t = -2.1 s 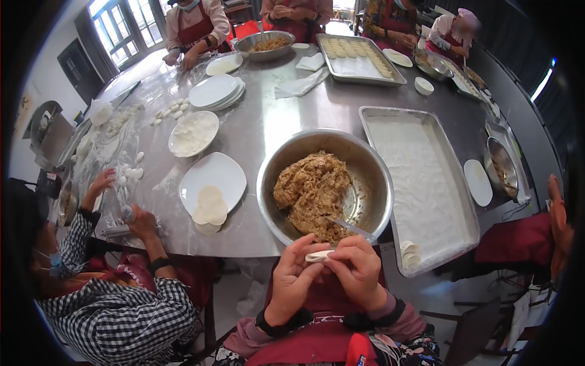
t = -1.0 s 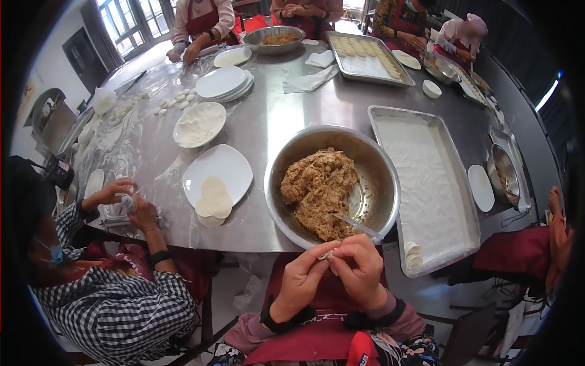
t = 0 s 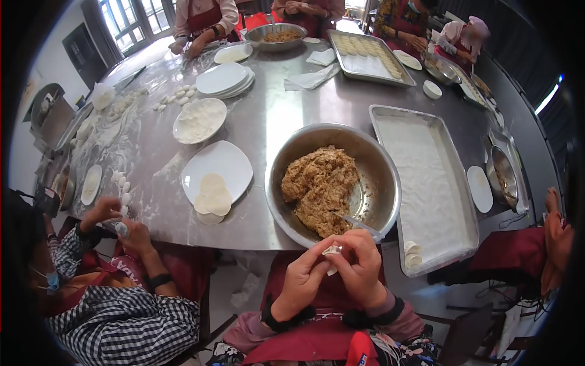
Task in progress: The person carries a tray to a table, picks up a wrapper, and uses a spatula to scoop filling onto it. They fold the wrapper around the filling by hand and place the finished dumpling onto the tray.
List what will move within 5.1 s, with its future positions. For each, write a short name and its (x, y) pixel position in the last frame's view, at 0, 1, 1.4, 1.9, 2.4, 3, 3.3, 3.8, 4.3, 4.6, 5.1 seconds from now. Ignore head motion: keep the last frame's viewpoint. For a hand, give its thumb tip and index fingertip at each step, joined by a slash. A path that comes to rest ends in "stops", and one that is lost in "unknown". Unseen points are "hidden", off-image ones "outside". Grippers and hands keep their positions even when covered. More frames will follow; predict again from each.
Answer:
filled dumpling wrapper: (332, 256) (335, 269) (333, 264) (336, 263) (347, 265) (342, 269) (335, 273) (338, 276) (341, 279) (343, 280) (375, 269)
left hand: (328, 263)/(329, 237) (332, 268)/(332, 243) (337, 266)/(333, 252) (342, 278)/(330, 247) (330, 269)/(342, 245) (324, 265)/(346, 250) (318, 261)/(346, 250) (327, 259)/(353, 259) (333, 260)/(356, 263) (333, 260)/(358, 261) (343, 258)/(371, 246)
right hand: (332, 251)/(337, 243) (329, 265)/(326, 256) (331, 267)/(327, 260) (341, 262)/(338, 250) (355, 258)/(350, 243) (344, 265)/(342, 250) (340, 268)/(336, 258) (337, 279)/(336, 275) (341, 282)/(340, 277) (348, 277)/(347, 274) (370, 275)/(371, 247)

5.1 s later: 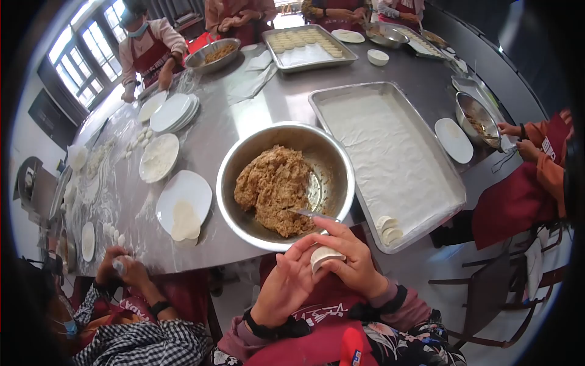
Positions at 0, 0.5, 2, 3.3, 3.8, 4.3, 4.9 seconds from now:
filled dumpling wrapper: (325, 258) (393, 223) hidden (382, 211) stops
round dumpling wrapper: (184, 225) (184, 225) (184, 225) (192, 231) (180, 236) (196, 244) (198, 257)
left hand: (278, 254)/(319, 235) (305, 249)/(328, 228) (154, 223)/(158, 217) (178, 239)/(184, 227) (153, 253)/(175, 227) (193, 245)/(187, 230) (197, 259)/(195, 247)
right hand: (322, 264)/(315, 237) (384, 225)/(385, 209) (383, 212)/(378, 206) (351, 236)/(351, 228) (354, 237)/(353, 233) (338, 232)/(338, 209) (319, 212)/(316, 206)

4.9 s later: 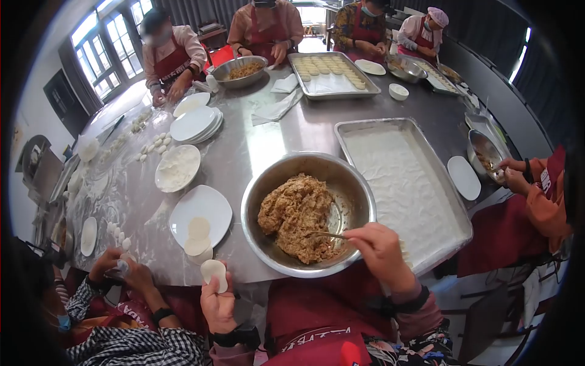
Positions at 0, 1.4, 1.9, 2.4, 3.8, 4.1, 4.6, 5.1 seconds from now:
round dumpling wrapper: (214, 274) (250, 258) (258, 261) (250, 267) (260, 279) (269, 284) (264, 279) (234, 275)
flat metal spatula: (336, 235) (330, 234) (288, 274) (287, 268) (303, 272) (299, 272) (293, 272) (315, 251)
left hand: (212, 277)/(210, 264) (217, 264)/(241, 246) (221, 264)/(259, 241) (214, 271)/(248, 247) (224, 271)/(264, 257) (234, 272)/(277, 262) (232, 272)/(267, 259) (196, 278)/(228, 257)
right hand: (348, 244)/(345, 238) (365, 240)/(356, 232) (314, 302)/(301, 296) (334, 270)/(322, 262) (352, 258)/(339, 257) (339, 254)/(328, 253) (337, 257)/(326, 256) (332, 261)/(325, 256)

